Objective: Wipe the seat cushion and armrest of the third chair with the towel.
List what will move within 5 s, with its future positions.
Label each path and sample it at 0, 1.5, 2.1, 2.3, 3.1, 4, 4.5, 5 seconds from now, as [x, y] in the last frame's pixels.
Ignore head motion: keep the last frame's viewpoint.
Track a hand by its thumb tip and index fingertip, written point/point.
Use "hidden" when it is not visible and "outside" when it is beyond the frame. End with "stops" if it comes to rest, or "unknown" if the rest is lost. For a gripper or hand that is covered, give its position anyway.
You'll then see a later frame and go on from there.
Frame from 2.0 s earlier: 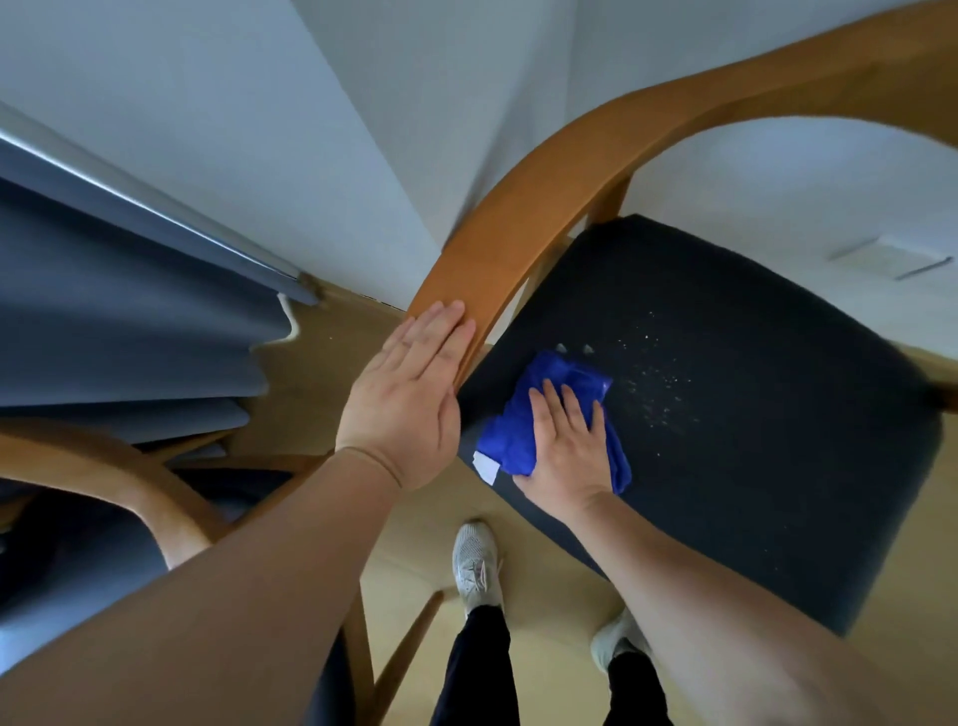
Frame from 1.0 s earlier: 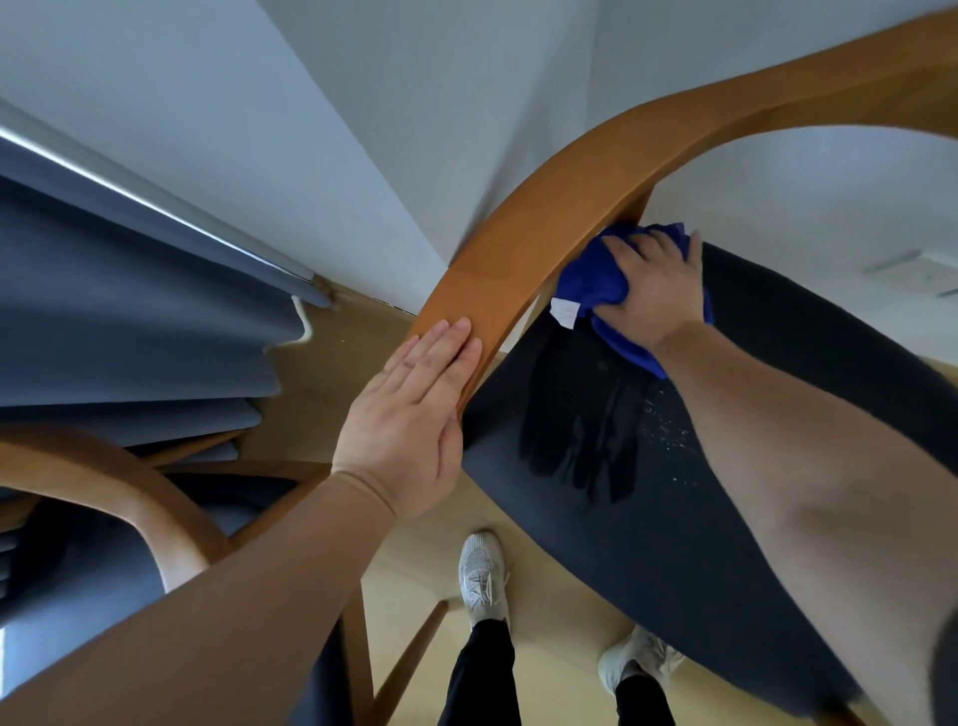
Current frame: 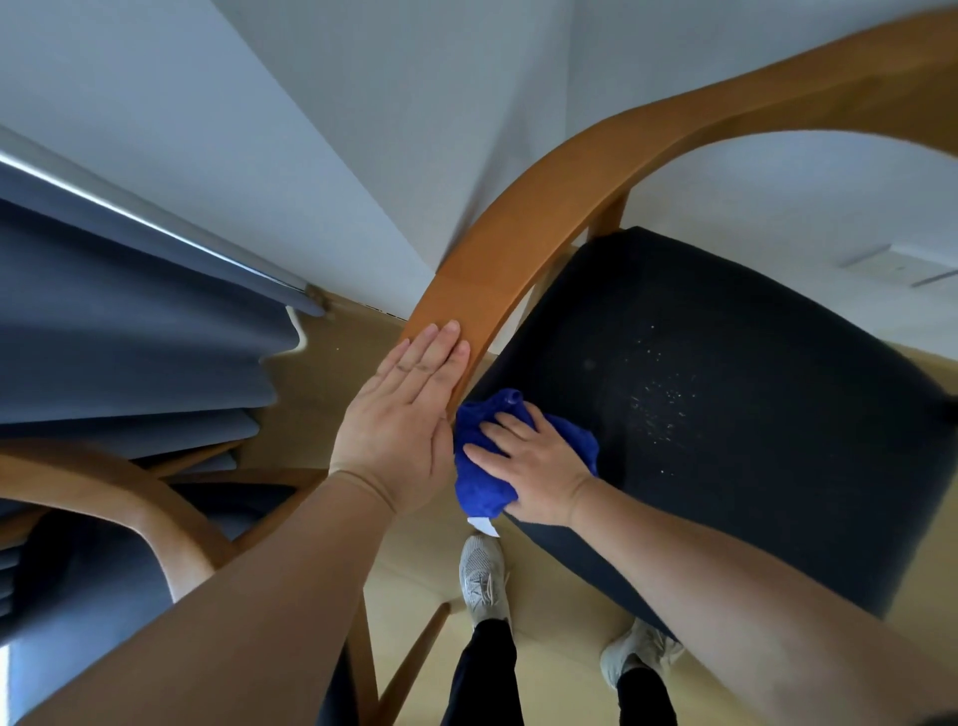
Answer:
blue towel: [516, 454] [662, 366] [595, 497] [534, 467] [778, 661] [615, 483] [834, 604] [849, 607]
left hand: [442, 399]/[458, 343] [449, 409]/[470, 343] [476, 452]/[467, 444] [472, 449]/[446, 458] [481, 467]/[447, 488] [523, 412]/[485, 406] stops
right hand: [509, 515]/[477, 454] [624, 394]/[653, 340] [555, 537]/[567, 472] [500, 516]/[498, 454] [738, 707]/[763, 632] [585, 526]/[587, 458] [788, 637]/[842, 585] [802, 615]/[865, 575]

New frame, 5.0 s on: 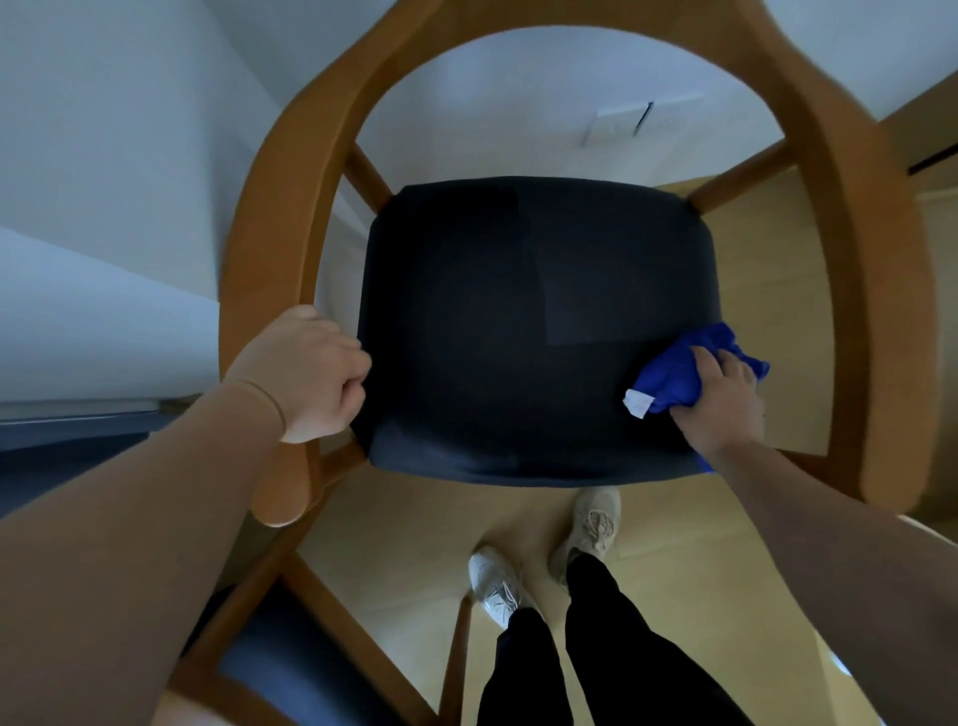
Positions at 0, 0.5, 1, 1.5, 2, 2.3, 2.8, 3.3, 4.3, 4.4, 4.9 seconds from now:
blue towel: [696, 377] [495, 320] [575, 316] [731, 362] [551, 259] [496, 255] [700, 279] [586, 229] [574, 214] [618, 223] [705, 325]
right hand: [674, 404]/[694, 349] [483, 362]/[462, 304] [586, 359]/[565, 311] [713, 364]/[742, 332] [541, 296]/[540, 232] [490, 294]/[473, 234] [691, 309]/[709, 249] [573, 262]/[578, 199] [576, 246]/[572, 184] [613, 255]/[616, 191] [688, 337]/[725, 292]

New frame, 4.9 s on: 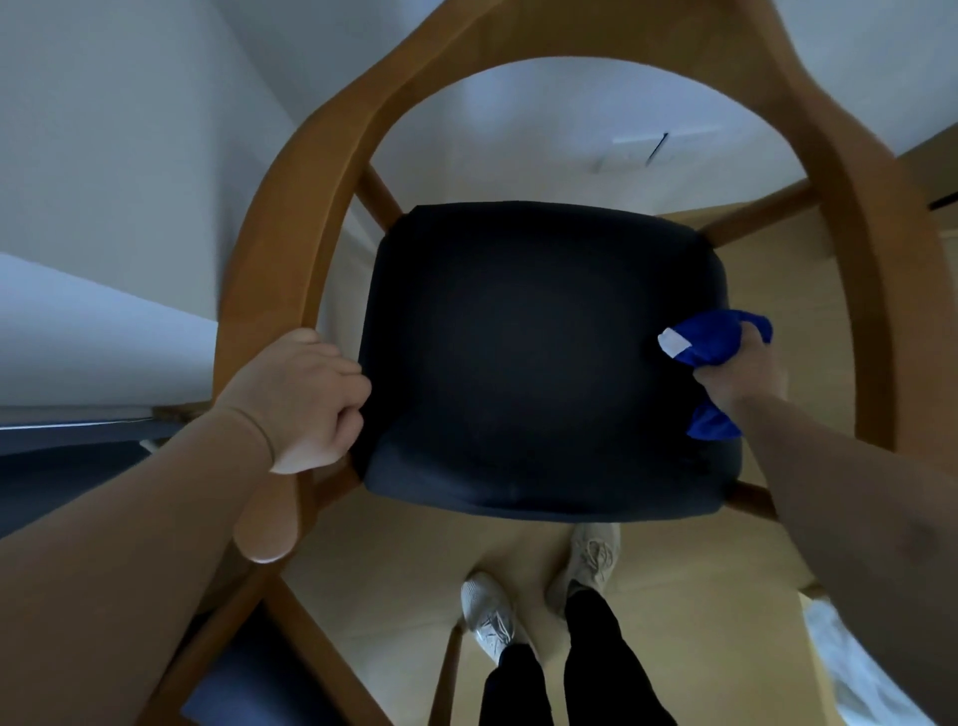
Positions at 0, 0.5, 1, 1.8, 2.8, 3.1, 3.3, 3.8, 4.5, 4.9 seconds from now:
blue towel: [716, 359] [698, 482] [693, 697] hidden [311, 470] [305, 402] [308, 364] [336, 230] [409, 98] [471, 58]
left hand: [357, 406]/[334, 420] [364, 399]/[343, 417] outside/[628, 643] unknown
right hand: [698, 371]/[737, 327] [672, 496]/[719, 448] outside/[657, 539] unknown

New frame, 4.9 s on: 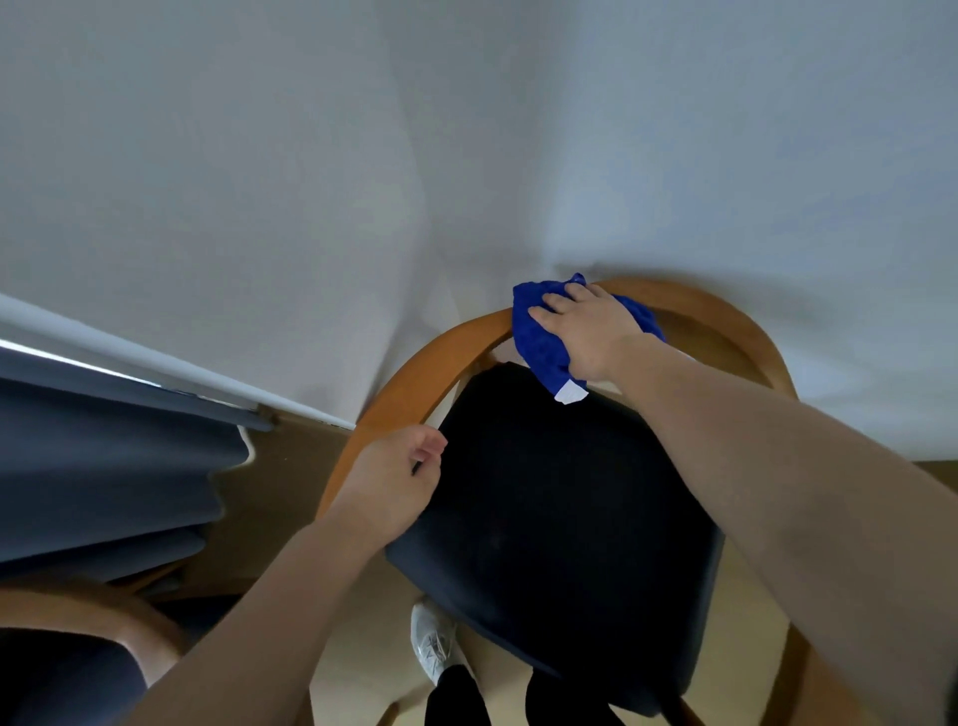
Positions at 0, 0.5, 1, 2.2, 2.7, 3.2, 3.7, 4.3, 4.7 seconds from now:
blue towel: [569, 332] [652, 327] [707, 345] [797, 525] [795, 653] outside outside [687, 484] [709, 375]
left hand: [436, 452]/[451, 440] [482, 450]/[500, 439] [535, 451]/[552, 440] [611, 535]/[633, 526] [592, 657]/[614, 650] outside outside [403, 494]/[406, 437] [383, 503]/[404, 440]
right hand: [563, 364]/[527, 303] [644, 365]/[623, 289] [695, 382]/[699, 297] [779, 555]/[820, 491] [773, 680]/[827, 609] outside outside [692, 473]/[726, 470] [697, 356]/[765, 398]

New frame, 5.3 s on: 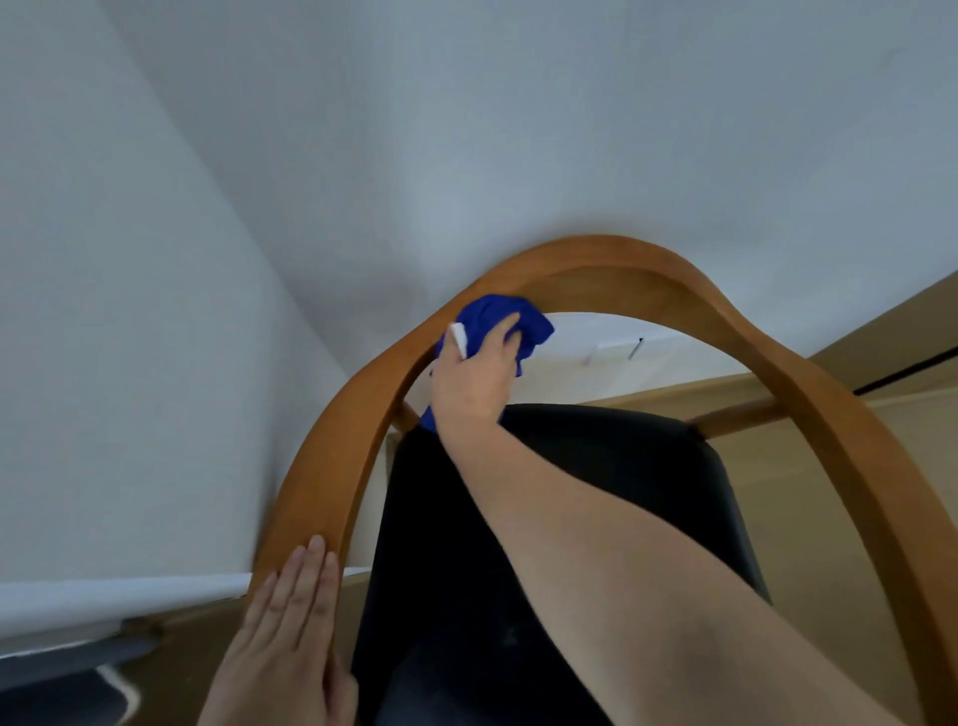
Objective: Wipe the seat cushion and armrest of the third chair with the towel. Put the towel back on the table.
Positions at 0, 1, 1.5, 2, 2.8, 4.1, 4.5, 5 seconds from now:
blue towel: [488, 341] [663, 324] [428, 409] [516, 582] hidden hidden hidden hidden
left hand: [337, 674]/[343, 546] [341, 673]/[343, 542] [342, 668]/[328, 563] [363, 716]/[356, 611] unknown
right hand: [459, 319]/[523, 312] [653, 289]/[712, 313] [405, 389]/[451, 347] [477, 523]/[478, 493] unknown

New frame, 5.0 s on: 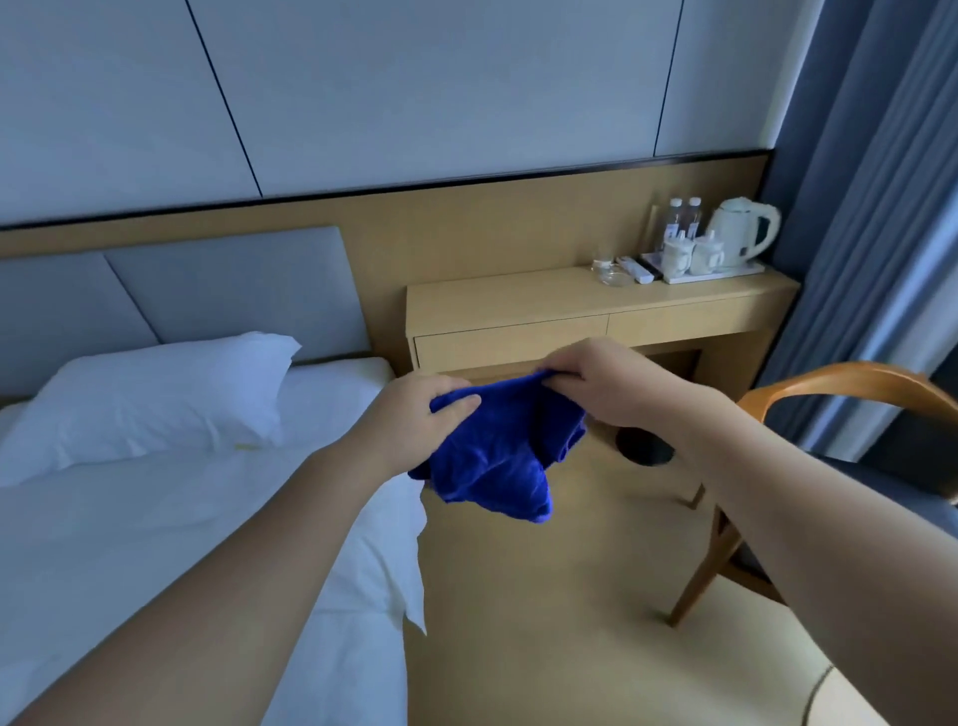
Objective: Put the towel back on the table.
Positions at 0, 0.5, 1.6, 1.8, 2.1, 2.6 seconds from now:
blue towel: [500, 445] [514, 332] [473, 181] [468, 192] [465, 222] [471, 276]
left hand: [475, 392]/[481, 390] [486, 251]/[473, 282] [443, 110]/[430, 127] [440, 127]/[433, 139] [438, 166]/[437, 173] [447, 265]/[440, 274]
right hand: [555, 372]/[531, 380] [537, 233]/[536, 249] [528, 97]/[529, 104] [515, 113]/[516, 120] [499, 154]/[500, 161] [503, 256]/[511, 259]

